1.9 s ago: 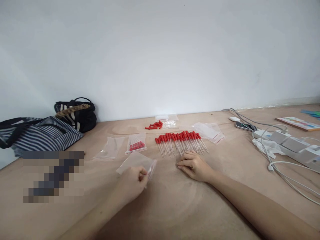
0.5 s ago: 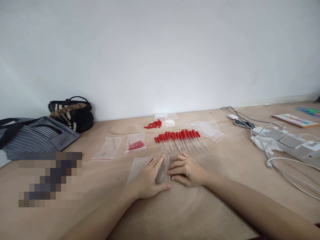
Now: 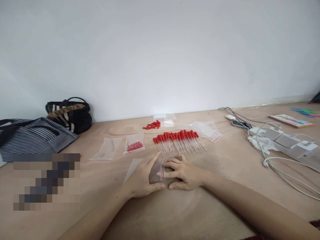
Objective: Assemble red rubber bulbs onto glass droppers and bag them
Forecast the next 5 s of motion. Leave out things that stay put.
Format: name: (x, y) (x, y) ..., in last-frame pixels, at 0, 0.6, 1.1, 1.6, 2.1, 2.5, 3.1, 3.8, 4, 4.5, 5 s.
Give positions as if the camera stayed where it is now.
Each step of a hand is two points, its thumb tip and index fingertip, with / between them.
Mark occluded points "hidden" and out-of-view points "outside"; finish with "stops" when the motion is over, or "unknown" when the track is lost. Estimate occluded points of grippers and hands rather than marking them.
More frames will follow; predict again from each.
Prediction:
clear zip bag: (146, 171) (148, 170) (148, 170) (150, 170) (150, 170) (151, 170) (158, 171) stops
glass dropper with red bulb: hidden hidden (183, 129) (177, 156) (164, 171) (156, 177) stops
glass dropper with red bulb: hidden hidden hidden hidden hidden hidden hidden (190, 133) (191, 138) (182, 155) (168, 166)
left hand: (164, 186)/(160, 154) (163, 180)/(160, 157) (163, 179)/(161, 157) (165, 180)/(164, 158) (166, 180)/(164, 158) (167, 183)/(165, 157) (154, 184)/(156, 164) stops
right hand: (170, 190)/(160, 177) (180, 140)/(180, 139) (178, 129)/(180, 130) (185, 145)/(185, 148) (170, 170)/(170, 168) (168, 173)/(169, 169) (179, 155)/(178, 154) (186, 122)/(187, 125) (195, 127)/(196, 130) (189, 144)/(190, 147) (171, 166)/(171, 160)

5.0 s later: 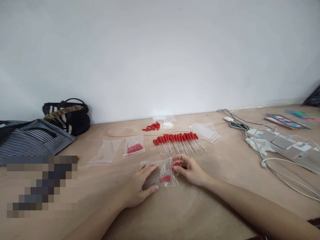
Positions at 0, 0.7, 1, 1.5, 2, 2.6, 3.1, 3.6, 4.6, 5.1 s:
glass dropper with red bulb: (170, 168) (158, 176) stops
glass dropper with red bulb: hidden hidden hidden (188, 133) (193, 149) (177, 158) (158, 172) stops
glass dropper with red bulb: hidden hidden hidden hidden hidden hidden hidden (196, 142) (185, 156) (171, 161)
left hand: (156, 187)/(158, 166) (157, 187)/(159, 166) (154, 183)/(157, 166) stops
right hand: (173, 168)/(172, 162) (168, 173)/(169, 171) (175, 158)/(177, 158) (189, 134)/(191, 135) (198, 134)/(197, 137) (186, 150)/(188, 151) (166, 168)/(163, 173) (192, 140)/(194, 140) (187, 148)/(189, 147) (178, 154)/(180, 152)

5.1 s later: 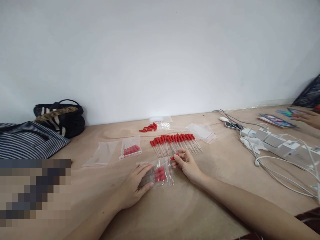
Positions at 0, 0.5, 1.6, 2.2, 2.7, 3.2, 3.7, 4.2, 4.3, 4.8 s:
glass dropper with red bulb: (168, 162) (156, 170) (154, 168) (154, 168) (154, 168) hidden hidden hidden hidden hidden
glass dropper with red bulb: hidden hidden (195, 141) (180, 156) (172, 172) (160, 181) (154, 182) hidden hidden hidden
left hand: (151, 182)/(155, 166) (151, 182)/(154, 166) (151, 183)/(154, 166) (151, 182)/(154, 166) (151, 183)/(154, 166) (152, 186)/(154, 166) (152, 185)/(154, 166) (139, 181)/(152, 178) (135, 178)/(150, 175) (142, 180)/(150, 171)
right hand: (174, 155)/(177, 153) (163, 165)/(162, 168) (193, 141)/(194, 137) (179, 153)/(184, 145) (178, 168)/(179, 167) (169, 179)/(166, 182) (162, 181)/(169, 182) (173, 171)/(166, 168) (169, 172)/(162, 170) (167, 178)/(163, 177)

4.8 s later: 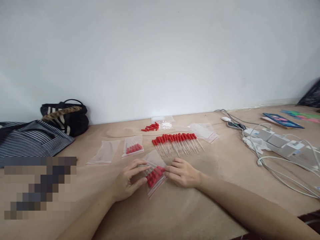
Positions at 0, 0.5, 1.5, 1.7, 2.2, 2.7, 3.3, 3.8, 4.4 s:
clear zip bag: (153, 173) (160, 165) (164, 159) (163, 159) (162, 157) (161, 158) (161, 157) (160, 158) (155, 161)
left hand: (145, 178)/(152, 169) (151, 179)/(155, 168) (158, 174)/(159, 174) (157, 173)/(159, 175) (158, 172)/(163, 173) (157, 171)/(161, 173) (157, 173)/(160, 172) (155, 174)/(159, 173) (151, 170)/(159, 165)
right hand: (168, 176)/(165, 175) (176, 169)/(172, 172) (179, 168)/(177, 169) (177, 168)/(176, 169) (174, 168)/(173, 169) (169, 168)/(168, 169) (165, 169)/(165, 170) (164, 171)/(162, 171) (168, 167)/(165, 167)

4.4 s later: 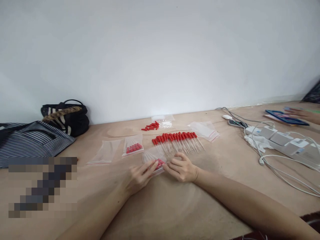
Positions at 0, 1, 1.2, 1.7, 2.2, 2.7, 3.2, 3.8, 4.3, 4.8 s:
clear zip bag: (154, 161) (132, 140) stops
clear zip bag: (105, 152) (104, 151) (103, 153) (117, 180) (139, 177) (152, 169) stops
left hand: (151, 170)/(159, 164) (121, 148)/(119, 140) (112, 158)/(108, 152) (127, 193)/(127, 181) (139, 180)/(148, 168) (154, 181)/(160, 158) (159, 179)/(161, 160) unknown
right hand: (168, 167)/(165, 167) (172, 166)/(168, 166) (172, 166)/(168, 167) (176, 161)/(172, 160) (173, 163)/(170, 164) (173, 169)/(170, 168) (173, 170)/(171, 167) (170, 188)/(162, 177) (174, 193)/(160, 177) (175, 155)/(176, 156)

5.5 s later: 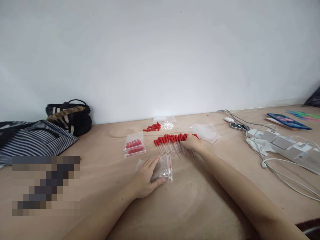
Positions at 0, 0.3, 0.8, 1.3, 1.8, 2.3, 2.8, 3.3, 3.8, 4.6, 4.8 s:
glass dropper with red bulb: (187, 141) (183, 133) (178, 158) (178, 158) (170, 170) (158, 175) (160, 171) stops
glass dropper with red bulb: hidden hidden hidden hidden hidden hidden hidden (193, 141) (190, 138) (171, 169) (164, 173)
left hand: (164, 179)/(161, 158) (164, 179)/(161, 157) (164, 179)/(161, 158) (165, 179)/(161, 158) (164, 180)/(161, 158) (167, 182)/(165, 158) (156, 177)/(159, 162) (158, 180)/(160, 163) (158, 180)/(160, 164) unknown
right hand: (182, 142)/(185, 144) (184, 138)/(186, 143) (176, 157)/(178, 157) (181, 153)/(181, 156) (176, 168)/(176, 165) (168, 171)/(167, 173) (174, 162)/(173, 161) (187, 142)/(189, 141) (188, 138)/(189, 132) (175, 169)/(175, 163) (171, 172)/(171, 170)

